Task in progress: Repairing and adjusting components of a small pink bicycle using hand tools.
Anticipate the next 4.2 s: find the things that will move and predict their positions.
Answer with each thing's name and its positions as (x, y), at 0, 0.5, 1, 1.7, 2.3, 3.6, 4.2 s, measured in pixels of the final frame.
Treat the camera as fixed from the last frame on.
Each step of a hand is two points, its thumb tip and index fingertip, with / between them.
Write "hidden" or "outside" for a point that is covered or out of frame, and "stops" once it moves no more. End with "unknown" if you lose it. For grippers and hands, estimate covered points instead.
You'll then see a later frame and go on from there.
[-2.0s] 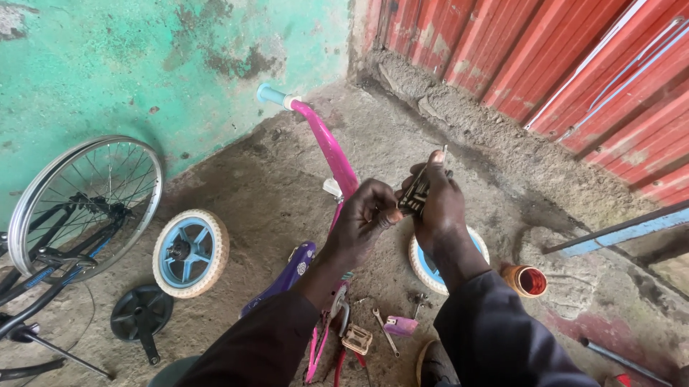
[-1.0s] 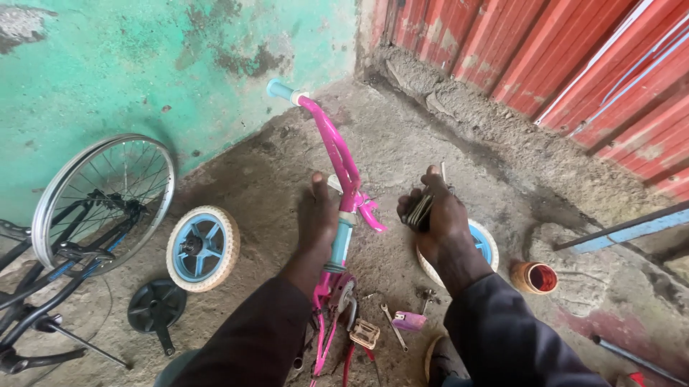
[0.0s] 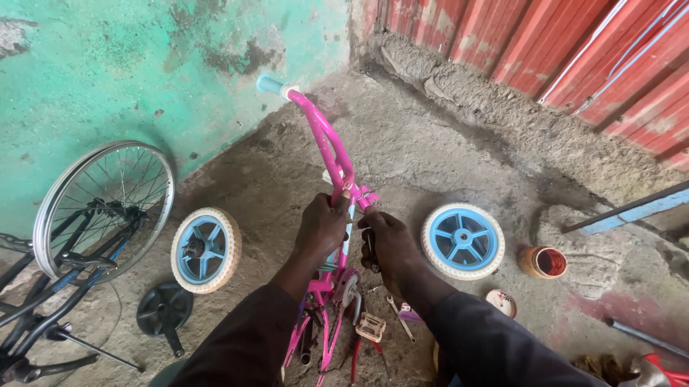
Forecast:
small pink bicycle frame: (344, 220) (347, 224) (362, 200) (401, 129) (563, 50) outside hidden
black folding multi-tool: (369, 247) (373, 250) (386, 235) (425, 167) (383, 154) (388, 142) (368, 165)
left hand: (343, 193)/(340, 211) (346, 194)/(344, 210) (352, 161)/(349, 166) (397, 122)/(385, 97) (366, 67)/(363, 64) (360, 98)/(369, 72) (389, 121)/(385, 94)
right hand: (370, 208)/(360, 225) (372, 214)/(370, 223) (382, 219)/(383, 213) (454, 144)/(430, 138) (403, 131)/(377, 123) (385, 119)/(369, 114) (377, 135)/(361, 130)

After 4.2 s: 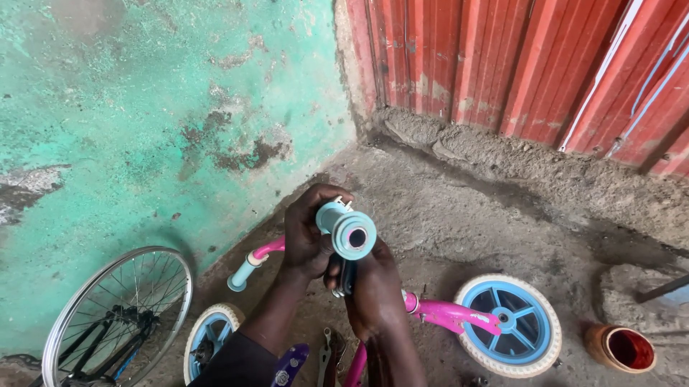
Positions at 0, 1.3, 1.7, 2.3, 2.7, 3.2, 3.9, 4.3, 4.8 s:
small pink bicycle frame: (407, 306) (402, 316) (422, 325) (440, 341) (402, 306) (406, 319) (418, 327) (419, 322) (385, 313)
black folding multi-tool: (347, 274) (337, 255) (350, 256) (369, 254) (348, 264) (329, 277) (340, 267) (343, 268) (350, 260)
left hand: (342, 240)/(349, 201) (283, 224)/(307, 185) (292, 228)/(314, 188) (357, 252)/(345, 206) (334, 230)/(349, 201) (309, 211)/(316, 186) (306, 223)/(324, 186) (312, 216)/(326, 186) (303, 235)/(337, 193)
right hand: (352, 241)/(335, 236) (354, 218)/(315, 222) (355, 220)/(326, 226) (382, 219)/(353, 227) (348, 237)/(341, 231) (329, 243)/(322, 266) (339, 215)/(331, 249) (343, 216)/(319, 227) (342, 217)/(345, 255)

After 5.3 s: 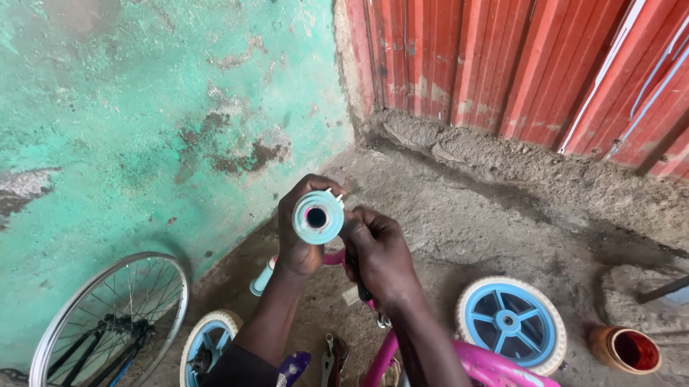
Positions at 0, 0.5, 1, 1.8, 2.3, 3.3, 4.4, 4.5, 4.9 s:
small pink bicycle frame: (390, 333) (399, 315) (374, 362) (350, 358) (341, 359) (349, 344) (353, 345) (350, 344) (347, 333)
black folding multi-tool: (355, 271) (354, 269) (381, 239) (378, 258) (373, 255) (365, 290) hidden hidden hidden
left hand: (349, 215)/(338, 194) (369, 242)/(368, 195) (349, 219)/(358, 198) (352, 244)/(348, 205) (357, 247)/(351, 206) (352, 260)/(353, 210) (355, 272)/(357, 220) (365, 279)/(363, 223) (384, 292)/(381, 238)
right hand: (349, 214)/(349, 246) (387, 216)/(368, 229) (361, 245)/(387, 224) (366, 276)/(377, 240) (348, 259)/(359, 269) (383, 256)/(350, 263) (351, 279)/(383, 241) (376, 272)/(402, 241) (394, 273)/(408, 251)

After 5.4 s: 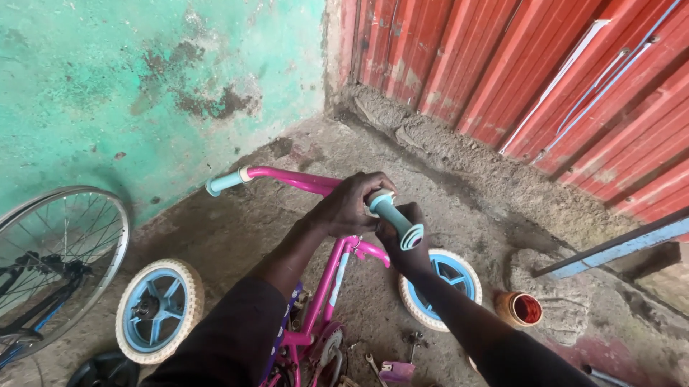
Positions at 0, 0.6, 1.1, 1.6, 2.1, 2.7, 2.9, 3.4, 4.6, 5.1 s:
small pink bicycle frame: (347, 247) (338, 252) (316, 284) (338, 272) (347, 268) (350, 254) (348, 254) (348, 254) (350, 266) (351, 260)
left hand: (396, 232)/(391, 197) (374, 209)/(377, 217) (353, 224)/(360, 219) (343, 208)/(341, 231) (365, 214)/(355, 224) (325, 172)/(318, 177) (323, 174)/(317, 179) (323, 176)/(316, 180) (332, 177)/(324, 179) (330, 175)/(325, 175)
right hand: (378, 224)/(392, 218) (371, 339)/(383, 334) (386, 234)/(328, 250) (364, 254)/(344, 260) (375, 252)/(368, 261) (363, 257)/(361, 264) (360, 258)/(356, 264) (359, 249)/(362, 256) (356, 263)/(348, 264) (359, 259)/(345, 260)

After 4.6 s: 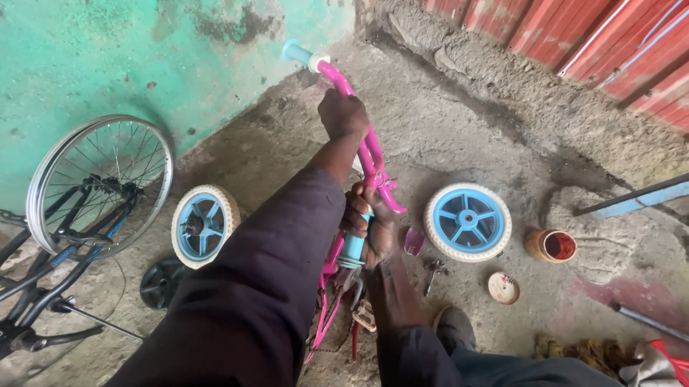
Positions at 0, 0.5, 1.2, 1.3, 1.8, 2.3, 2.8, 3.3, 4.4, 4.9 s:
small pink bicycle frame: (366, 193) (367, 187) (374, 190) (379, 187) (354, 185) (339, 184) (335, 186) (320, 177) (310, 181) (307, 186)
left hand: (353, 98)/(345, 101) (349, 95)/(345, 96) (365, 101)/(356, 109) (378, 101)/(360, 114) (306, 77)/(311, 94) (337, 144)/(328, 114) (321, 112)/(324, 102) (319, 117)/(322, 104) (359, 123)/(359, 110) (353, 130)/(350, 113)
right hand: (369, 188)/(361, 189) (372, 185)/(358, 185) (381, 186)/(368, 193) (387, 186)/(378, 205) (424, 204)/(421, 200) (446, 126)/(450, 109) (451, 140)/(471, 125) (283, 328)/(293, 320) (286, 271)/(290, 271) (297, 251)/(289, 256)

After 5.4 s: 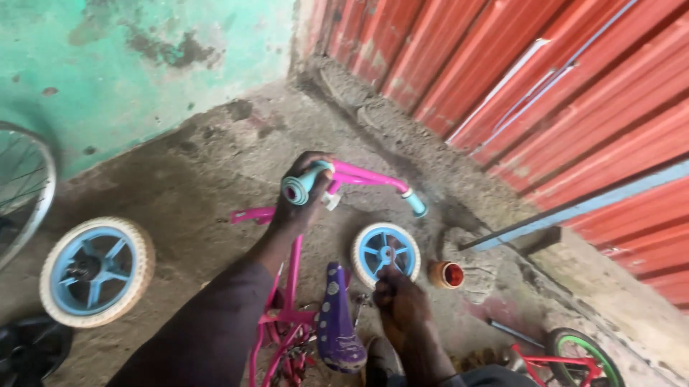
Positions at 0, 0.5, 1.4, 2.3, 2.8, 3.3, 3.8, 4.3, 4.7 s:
small pink bicycle frame: (299, 231) (300, 225) (315, 217) (308, 227) (312, 229) (311, 227) (312, 230) (309, 231) (277, 231)
long metal wrench: (392, 256) (443, 153) (449, 152) (465, 94) (461, 169) (523, 150) (664, 107) (410, 261) (267, 348)
left hand: (331, 177)/(330, 165) (326, 171)/(326, 163) (328, 162)/(334, 158) (336, 178)/(338, 163) (321, 180)/(325, 168) (322, 178)/(324, 169) (321, 180)/(324, 171) (300, 172)/(305, 165) (189, 160)/(198, 144)
right hand: (393, 271)/(386, 272) (440, 177)/(434, 179) (427, 174)/(426, 173) (474, 146)/(472, 145) (455, 202)/(457, 204) (445, 212)/(449, 213) (571, 120)/(554, 103) (422, 255)/(416, 257) (327, 310)/(320, 289)

